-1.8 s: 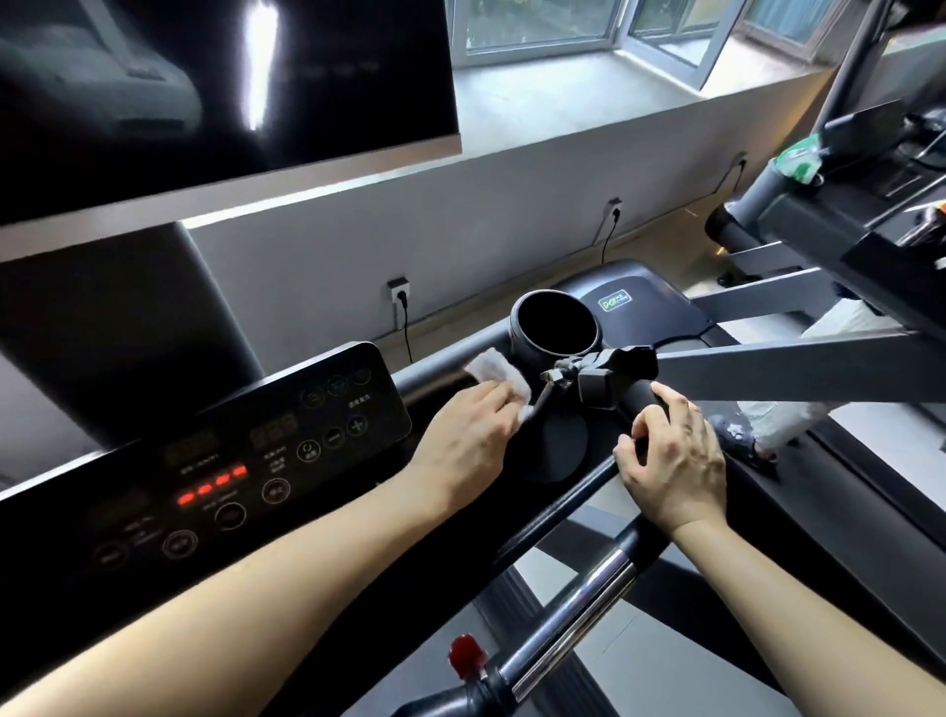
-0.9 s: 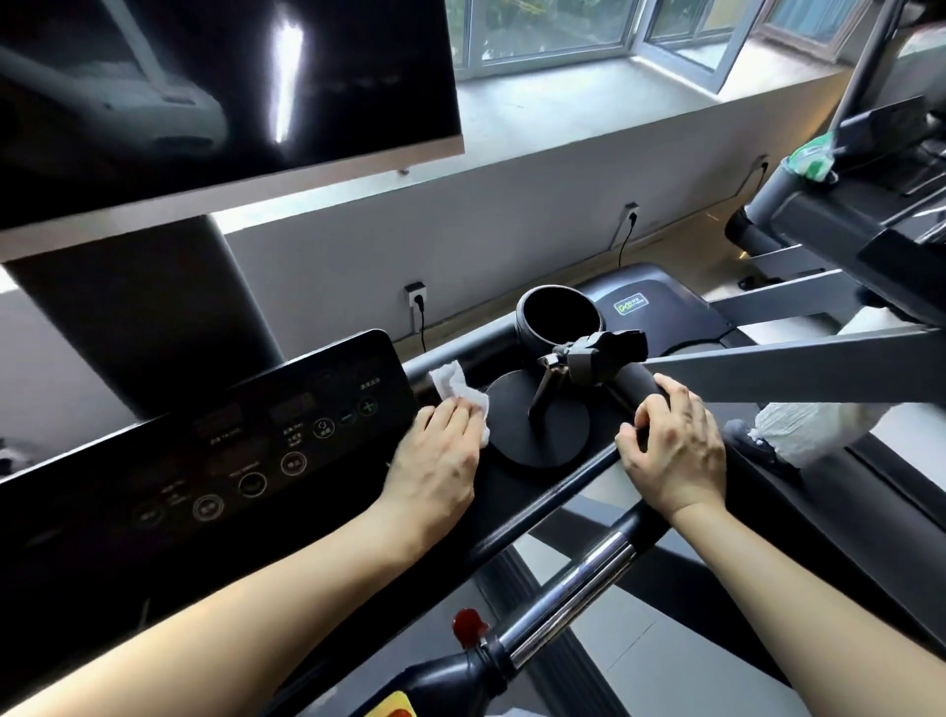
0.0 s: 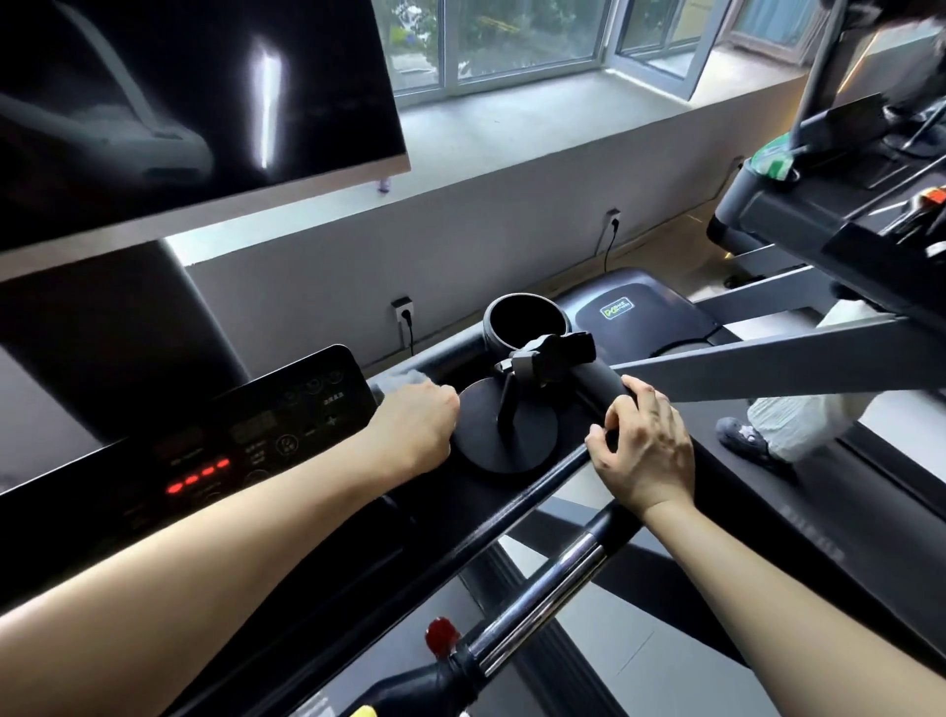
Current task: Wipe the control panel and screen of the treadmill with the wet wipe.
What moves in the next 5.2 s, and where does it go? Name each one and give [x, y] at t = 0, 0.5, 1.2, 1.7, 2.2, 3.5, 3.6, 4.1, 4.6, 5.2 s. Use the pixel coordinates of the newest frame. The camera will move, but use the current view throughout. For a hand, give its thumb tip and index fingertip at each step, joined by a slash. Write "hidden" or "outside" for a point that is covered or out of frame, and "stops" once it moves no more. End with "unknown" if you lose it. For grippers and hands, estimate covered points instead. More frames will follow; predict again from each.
white wet wipe: [399, 381] [394, 392] [465, 328] [475, 353] [476, 351] [445, 383] [454, 382] [475, 357] [439, 390] [413, 401]
left hand: [432, 421]/[437, 421] [438, 412]/[445, 406] [461, 338]/[454, 343] [478, 358]/[468, 348] [483, 361]/[478, 351] [452, 383]/[456, 361] [457, 376]/[456, 352] [476, 348]/[464, 348] [443, 367]/[409, 373] [416, 393]/[382, 384]
right hand: [598, 430]/[612, 433] [597, 432]/[612, 434] [604, 378]/[612, 382] [523, 301]/[531, 305] [518, 303]/[531, 303] [520, 308]/[531, 300] [520, 310]/[531, 301] stops

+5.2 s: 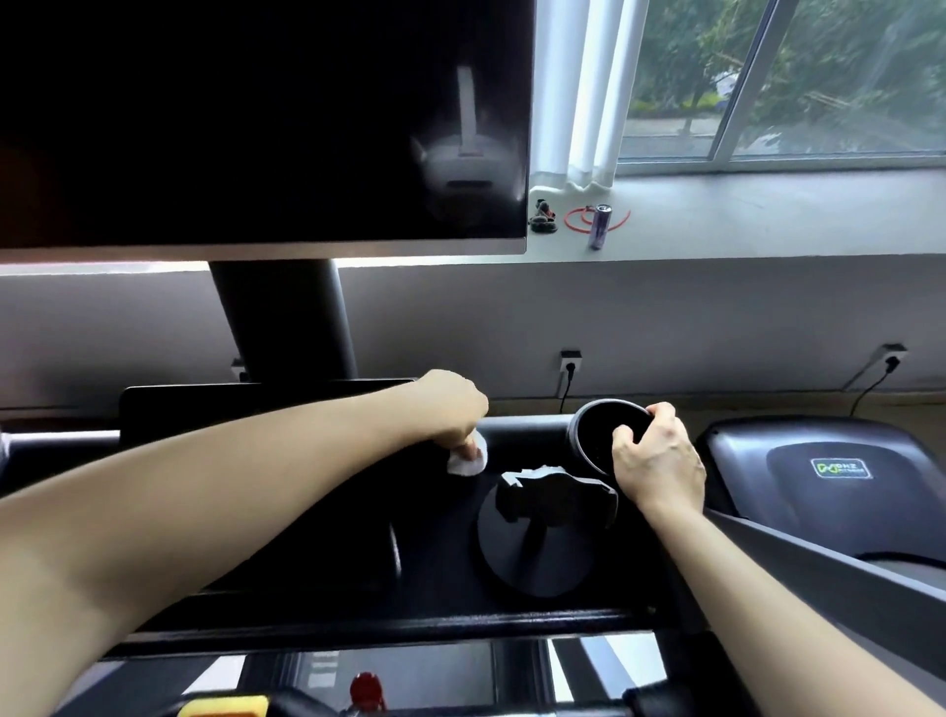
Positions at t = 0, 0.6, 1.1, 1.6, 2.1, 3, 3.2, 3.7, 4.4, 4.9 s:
white wet wipe: [469, 457] [448, 416] [443, 404] [439, 392] hidden hidden hidden [374, 349] [172, 343] [229, 368]
left hand: [475, 451]/[449, 428] [447, 419]/[440, 405] [467, 414]/[470, 418] [441, 381]/[435, 388] [439, 373]/[419, 375] [394, 368]/[382, 392] [386, 374]/[366, 393] [359, 321]/[373, 339] [191, 330]/[185, 322] [234, 373]/[211, 377]
right hand: [627, 428]/[646, 417] [627, 429]/[647, 417] [629, 431]/[648, 416] [630, 430]/[649, 418] [631, 432]/[648, 419] [624, 428]/[650, 418] [617, 420]/[648, 418] [409, 314]/[418, 327] [205, 325]/[194, 329] [230, 358]/[253, 388]

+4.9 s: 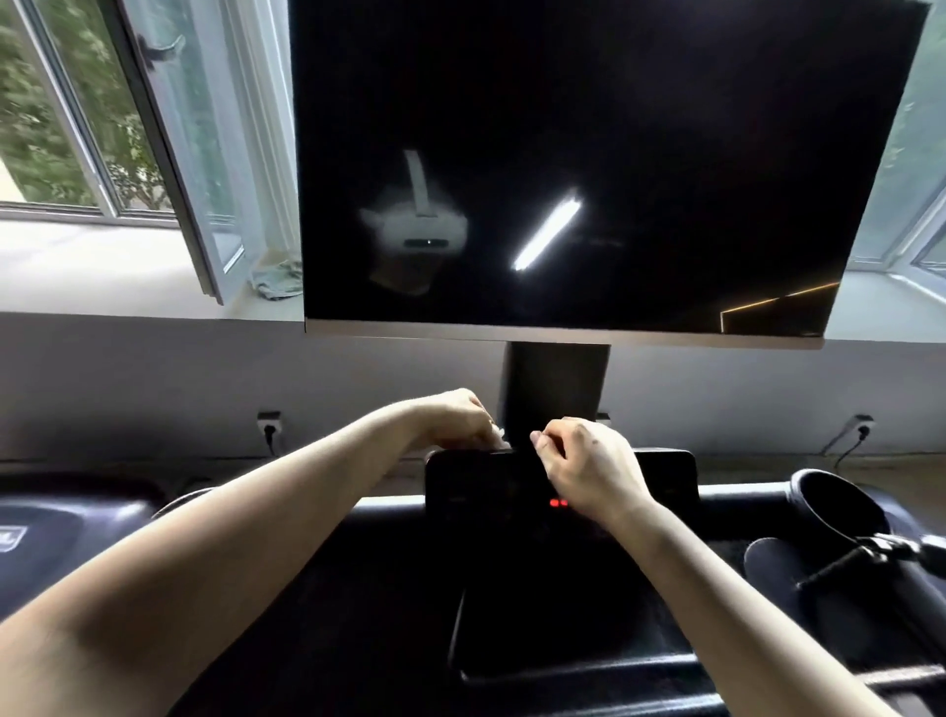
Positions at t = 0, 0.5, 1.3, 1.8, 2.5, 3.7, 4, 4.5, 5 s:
white wet wipe: [495, 435] [441, 446] [419, 487] [395, 451] [367, 511] [400, 532] [394, 534] [351, 537] [402, 524]
left hand: [494, 440]/[482, 444] [470, 444]/[469, 455] [480, 438]/[469, 456] [388, 461]/[403, 433] [344, 557]/[341, 513] [421, 540]/[384, 532] [410, 522]/[372, 507] [373, 542]/[320, 520] [400, 519]/[385, 497]
right hand: [536, 428]/[553, 457] [535, 431]/[555, 460] [535, 443]/[547, 456] [504, 439]/[514, 447] [410, 422]/[394, 428] [438, 426]/[455, 454] stops

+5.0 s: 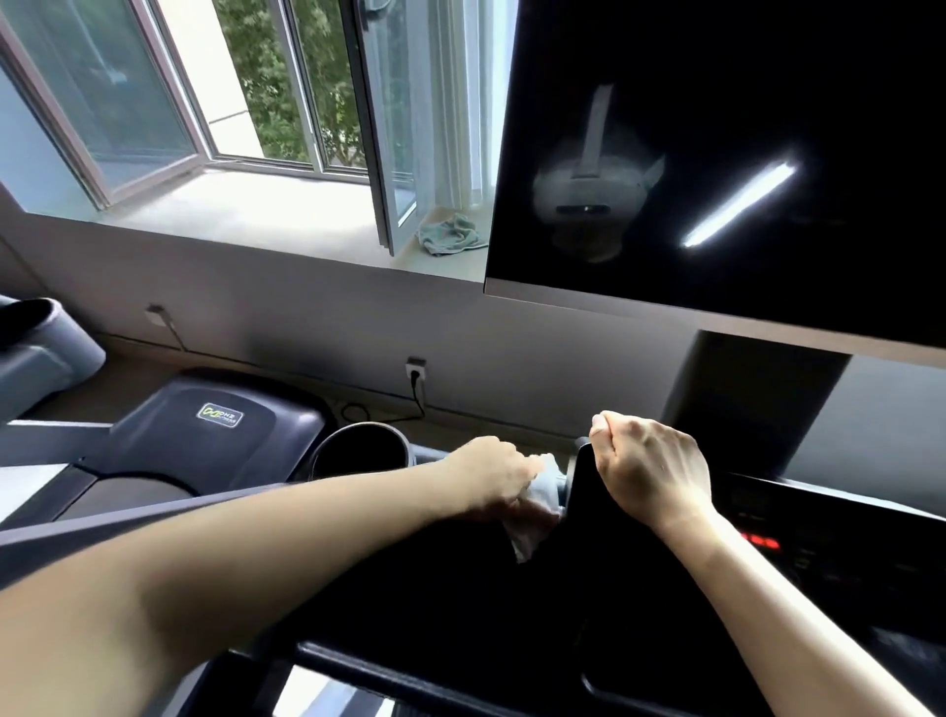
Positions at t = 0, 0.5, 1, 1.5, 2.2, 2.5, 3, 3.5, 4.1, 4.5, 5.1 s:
white wet wipe: [535, 501] [431, 478] [499, 499] [429, 483] [473, 469] [544, 461] [577, 441] [569, 432] [560, 434] [567, 490] [565, 486]
left hand: [534, 495]/[522, 469] [432, 502]/[416, 467] [514, 512]/[480, 481] [439, 496]/[408, 469] [473, 470]/[456, 472] [527, 453]/[525, 453] [580, 435]/[589, 470] [587, 410]/[572, 421] [568, 442]/[578, 432] [562, 475]/[557, 471] [561, 469]/[565, 495]
right hand: [600, 413]/[614, 447] [601, 413]/[612, 449] [599, 413]/[606, 442] [600, 414]/[609, 445] [597, 415]/[608, 446] [629, 434]/[629, 445] [646, 466]/[645, 451] [643, 474]/[644, 454] stops

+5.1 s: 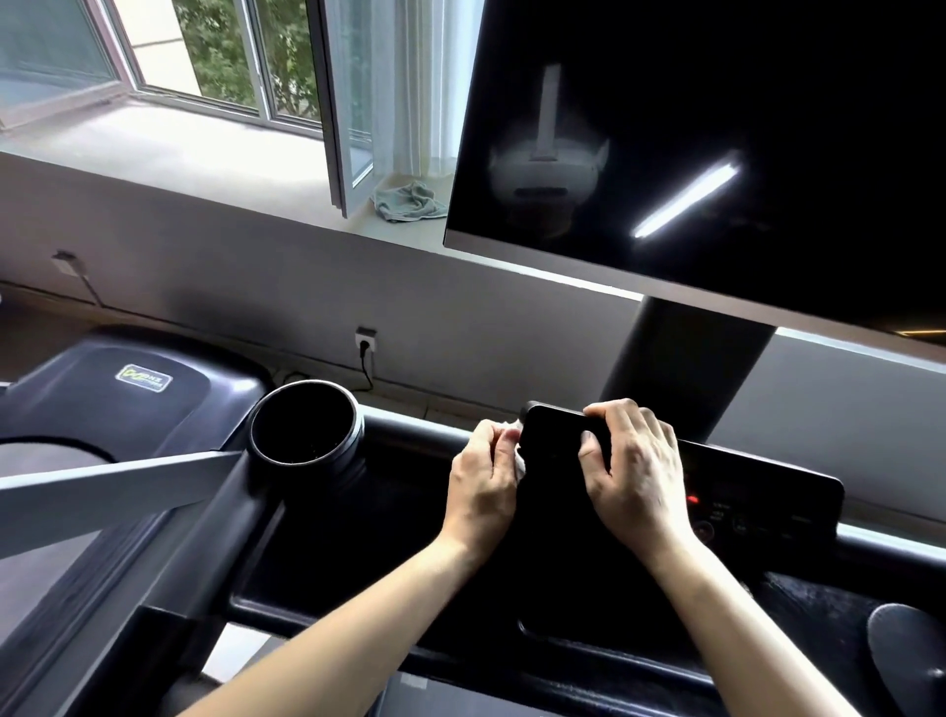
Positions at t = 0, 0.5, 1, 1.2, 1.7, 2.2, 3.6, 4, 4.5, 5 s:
white wet wipe: [513, 446] [512, 440] [517, 424] [512, 436] [506, 446] [551, 408] [575, 372] [547, 393] [558, 393] [605, 404]
left hand: [510, 430]/[512, 455] [505, 434]/[506, 446] [504, 422]/[509, 429] [502, 430]/[507, 440] [501, 437]/[504, 446] [562, 387]/[549, 398] [556, 380]/[564, 372] [537, 395]/[537, 401] [528, 414]/[531, 408] [527, 415]/[532, 405]
right hand: [586, 436]/[588, 419] [588, 437]/[589, 421] [586, 437]/[588, 420] [586, 436]/[588, 419] [585, 436]/[587, 419] [587, 437]/[588, 421] [556, 385]/[560, 368] [563, 402]/[544, 405] [550, 390]/[554, 412] [595, 399]/[605, 437]

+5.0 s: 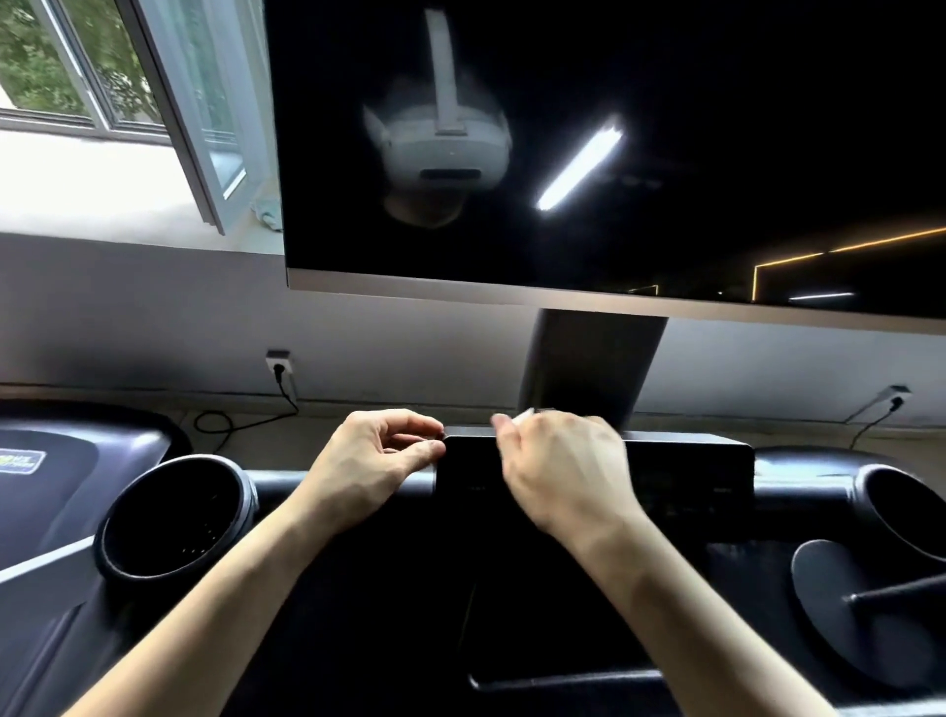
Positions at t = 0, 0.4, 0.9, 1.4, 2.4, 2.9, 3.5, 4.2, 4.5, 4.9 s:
white wet wipe: [520, 418] [512, 421] [484, 423] [423, 427] [533, 420] [534, 423] [631, 422] [656, 429] [679, 431] [682, 430]
left hand: [441, 447]/[444, 434] [442, 444]/[442, 433] [442, 445]/[397, 456] [441, 436]/[394, 454] [447, 446]/[412, 450] [526, 475]/[503, 429] [567, 508]/[513, 435] [632, 529]/[558, 433] [642, 543]/[556, 431] [640, 547]/[554, 430]
right hand: [508, 417]/[527, 451] [516, 412]/[514, 429] [435, 401]/[470, 424] [410, 407]/[435, 440] [545, 415]/[549, 439] [544, 438]/[536, 448] [640, 399]/[664, 427] [644, 415]/[672, 428] [624, 419]/[653, 423] [634, 421]/[662, 427]

